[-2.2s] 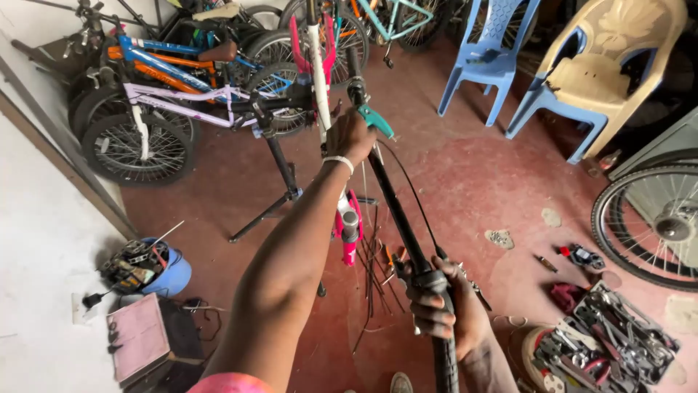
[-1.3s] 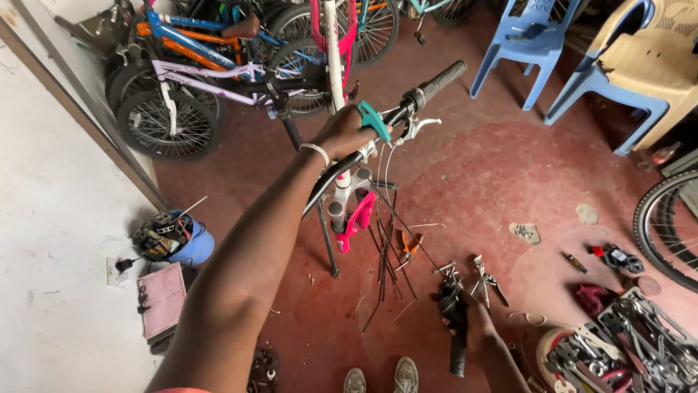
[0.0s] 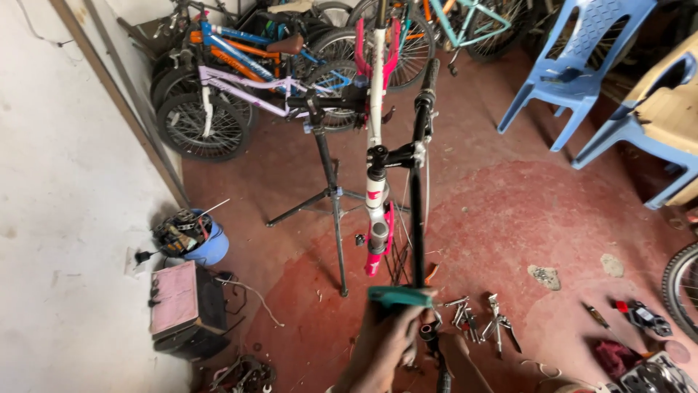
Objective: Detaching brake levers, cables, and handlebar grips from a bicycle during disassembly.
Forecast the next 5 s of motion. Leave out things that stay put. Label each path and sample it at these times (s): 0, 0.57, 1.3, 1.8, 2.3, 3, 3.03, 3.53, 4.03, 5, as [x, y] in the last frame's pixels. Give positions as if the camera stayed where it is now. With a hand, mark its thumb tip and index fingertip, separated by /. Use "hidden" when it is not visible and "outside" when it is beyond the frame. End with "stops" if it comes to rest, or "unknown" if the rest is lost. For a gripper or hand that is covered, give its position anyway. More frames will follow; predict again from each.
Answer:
black handlebar with attached grip and silver lever: [417, 186] [389, 185] [389, 185] [389, 185] [392, 183] [461, 178] [467, 180] [583, 200] [545, 223] [492, 255]
teal-handled hex key: [399, 297] [256, 317] [396, 286] [395, 226] [386, 206] [380, 182] [378, 182] [367, 190] [355, 188] [295, 304]
short black rubber grip: [442, 353] [445, 326] [433, 294] [419, 259] [411, 256] [430, 222] [427, 222] [409, 231] [392, 267] [353, 348]
pink suspension fork with black stem: [378, 231] [367, 235] [367, 235] [367, 235] [355, 239] [381, 239] [380, 238] [418, 237] [406, 223] [350, 246]
left hand: [429, 292]/[439, 290] [278, 284]/[282, 297] [437, 276]/[432, 270] [418, 214]/[417, 218] [410, 186]/[403, 199] [399, 164]/[399, 193] [397, 166]/[396, 192] [390, 169]/[384, 190] [367, 195]/[380, 191] [318, 290]/[318, 305]

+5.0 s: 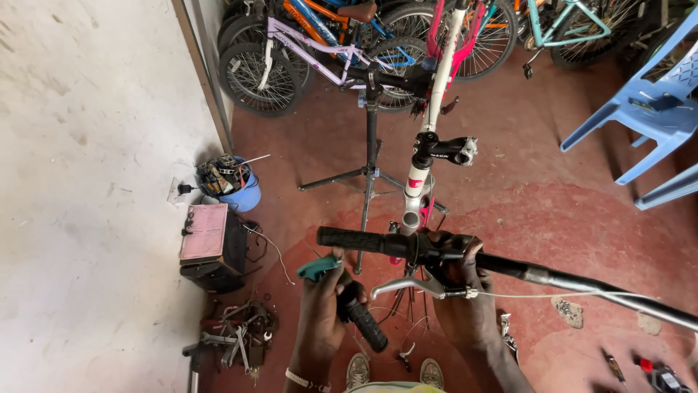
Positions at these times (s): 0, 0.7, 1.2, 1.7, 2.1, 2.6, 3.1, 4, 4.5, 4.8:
black handlebar with attached grip and silver lever: [529, 272] [476, 272] [447, 227] [427, 202] [460, 244] [426, 222] [454, 265] [463, 240] [437, 246] [438, 254]
teal-handled hex key: [318, 266] [304, 247] [289, 219] [265, 204] [309, 209] [316, 249] [341, 234] [281, 225] [289, 213] [291, 212]
short black rubber grip: [364, 322] hidden hidden hidden hidden [387, 282] [389, 290] [359, 244] [361, 248] [363, 251]
left hand: [343, 259]/[340, 273] [326, 229]/[343, 222] [306, 194]/[322, 187] [280, 170]/[298, 162] [335, 182]/[352, 180] [328, 227]/[352, 204] [362, 213]/[376, 228] [292, 183]/[331, 188] [275, 199]/[318, 188] [280, 199]/[323, 194]
right hand: [464, 250]/[446, 241] [407, 266]/[390, 233] [472, 298]/[439, 300] unknown

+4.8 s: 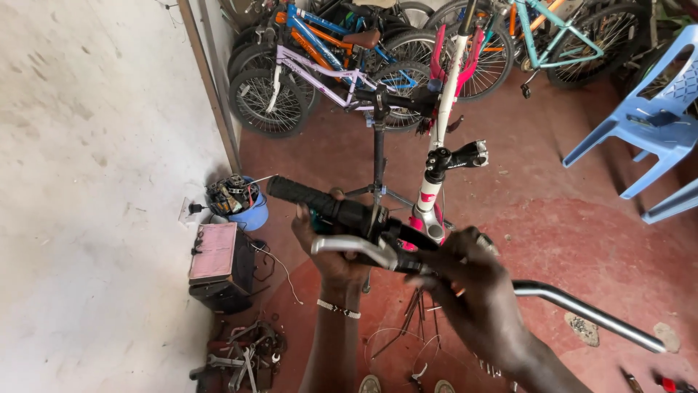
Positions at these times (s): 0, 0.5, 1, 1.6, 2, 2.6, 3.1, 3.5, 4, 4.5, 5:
black handlebar with attached grip and silver lever: [458, 257] [438, 254] [449, 264] [448, 226] [453, 261] [451, 234] [426, 215] [449, 210] [432, 240] [373, 210] [382, 208]
teal-handled hex key: [316, 221] [341, 206] [346, 170] [333, 190] [357, 190] [319, 196] [261, 196] [247, 201] [236, 186] [154, 216] [177, 253]
short black rubber grip: [385, 256] [389, 260] [405, 238] [415, 234] [411, 248] [391, 236] [324, 221] [301, 254] [326, 225] [254, 221] [261, 240]
left hand: [306, 208]/[347, 203] [332, 199]/[377, 199] [403, 162]/[388, 188] [377, 163]/[377, 192] [411, 167]/[395, 207] [346, 176]/[360, 180] [271, 178]/[289, 186] [283, 191]/[276, 203] [271, 160]/[292, 166] [178, 174]/[205, 195] [189, 210]/[208, 233]
right hand: [418, 270]/[415, 254] [418, 289]/[438, 278] [464, 238]/[475, 256] [429, 254]/[452, 205] [438, 252]/[459, 224] [469, 264]/[467, 219] [544, 252]/[552, 248] [563, 213]/[567, 201] [476, 253]/[463, 245] [618, 314]/[613, 314] [555, 208]/[540, 199]

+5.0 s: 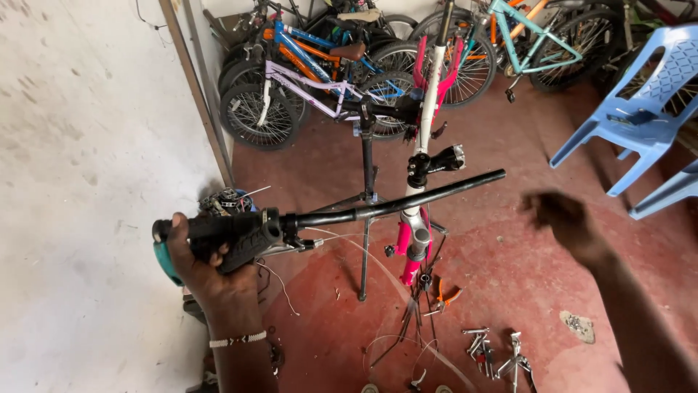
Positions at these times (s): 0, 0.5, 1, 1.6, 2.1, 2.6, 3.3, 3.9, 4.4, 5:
black handlebar with attached grip and silver lever: [365, 212] [326, 235] [296, 249] [290, 246] [291, 238] [289, 237] [282, 238] [285, 239] [313, 203] [381, 187]
teal-handled hex key: [166, 262] [132, 316] [101, 338] [85, 317] [103, 304] [99, 301] [80, 308] [71, 309] [153, 220] [235, 194]
short black rubber grip: [249, 247] [220, 287] [181, 309] [165, 301] [174, 290] [173, 290] [163, 297] [157, 300] [206, 214] [296, 210]
pink suspension fork with black stem: [414, 242] [398, 247] [371, 251] [362, 244] [358, 238] [359, 236] [369, 237] [376, 239] [379, 237] [379, 233]
left hand: [177, 220]/[196, 242] [139, 273]/[162, 282] [112, 300]/[139, 304] [93, 286]/[127, 283] [110, 275]/[138, 279] [104, 273]/[136, 272] [84, 282]/[125, 274] [137, 281]/[79, 281] [164, 188]/[180, 200] [256, 169]/[258, 180]
right hand: [535, 207]/[522, 199] [464, 170]/[460, 157] [442, 198]/[447, 182] [443, 195]/[452, 181] [440, 195]/[451, 185] [438, 197]/[450, 184] [433, 196]/[450, 187] [425, 196]/[443, 188] [442, 178]/[443, 168] [434, 182]/[428, 169]

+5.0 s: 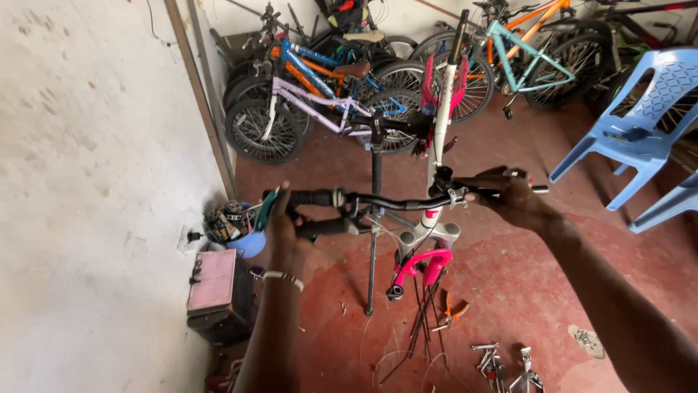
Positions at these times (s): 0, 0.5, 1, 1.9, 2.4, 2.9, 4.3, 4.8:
black handlebar with attached grip and silver lever: [412, 204] [440, 201] [443, 200] [437, 206] [444, 200] [447, 198] [464, 197] [464, 200]
teal-handled hex key: [265, 211] [293, 185] [296, 188] [298, 183] [388, 194] [408, 191] [489, 207] [496, 205]
short black rubber grip: [324, 227] [341, 212] [343, 215] [338, 224] [443, 232] [471, 223] [504, 235] [526, 239]
pink suspension fork with black stem: [425, 249] [429, 253] [424, 253] [419, 257] [435, 257] [452, 256] hidden hidden
left hand: [287, 187]/[287, 197] [320, 165]/[323, 183] [322, 170]/[319, 185] [317, 171]/[309, 177] [414, 179]/[413, 189] [430, 183]/[440, 186] [521, 205]/[479, 196] [521, 213]/[474, 201]
right hand: [466, 199]/[459, 187] [459, 203]/[455, 188] [457, 205]/[450, 191] [439, 218]/[444, 187] [445, 207]/[450, 190] [482, 233]/[468, 227] [469, 243]/[472, 241] [501, 225]/[508, 227]

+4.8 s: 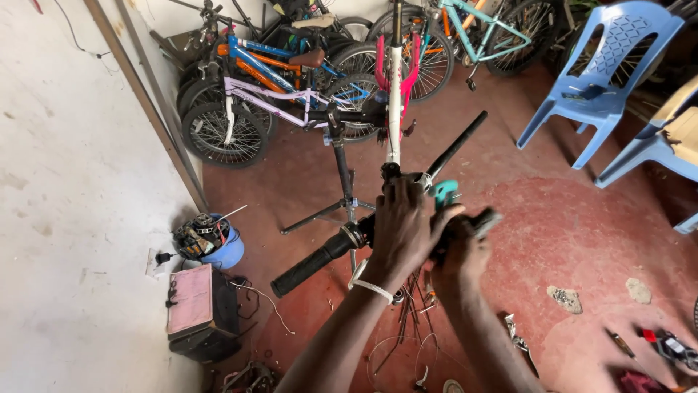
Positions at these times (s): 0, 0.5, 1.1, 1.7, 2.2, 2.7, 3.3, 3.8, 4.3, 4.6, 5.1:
black handlebar with attached grip and silver lever: [406, 196] [392, 195] [390, 193] [389, 195] [387, 185] [391, 192] [393, 195] [394, 194] [398, 195] [394, 192] [390, 196]
teal-handled hex key: [445, 193] [483, 171] [371, 136] [369, 146] [377, 131] [369, 140] [371, 145] [376, 148] [379, 150] [456, 193] [412, 293]
short black rubber grip: [478, 225] [480, 197] [406, 148] [404, 147] [407, 145] [399, 149] [402, 154] [404, 155] [405, 155] [474, 194] [462, 315]
left hand: [461, 204]/[417, 196] [380, 207]/[371, 201] [382, 202]/[369, 203] [386, 197]/[345, 209] [383, 205]/[348, 210] [369, 209]/[362, 217] [376, 207]/[369, 209] [381, 203]/[371, 202] [382, 209]/[377, 195] [367, 198]/[360, 187] [451, 315]/[446, 310]
right hand: [452, 213]/[460, 215] [488, 179]/[490, 184] [383, 154]/[381, 157] [380, 152]/[379, 157] [372, 160]/[359, 163] [380, 155]/[379, 152] [377, 158]/[381, 157] [397, 158]/[404, 162] [405, 161]/[413, 165] [448, 189]/[461, 192] [436, 315]/[437, 318]

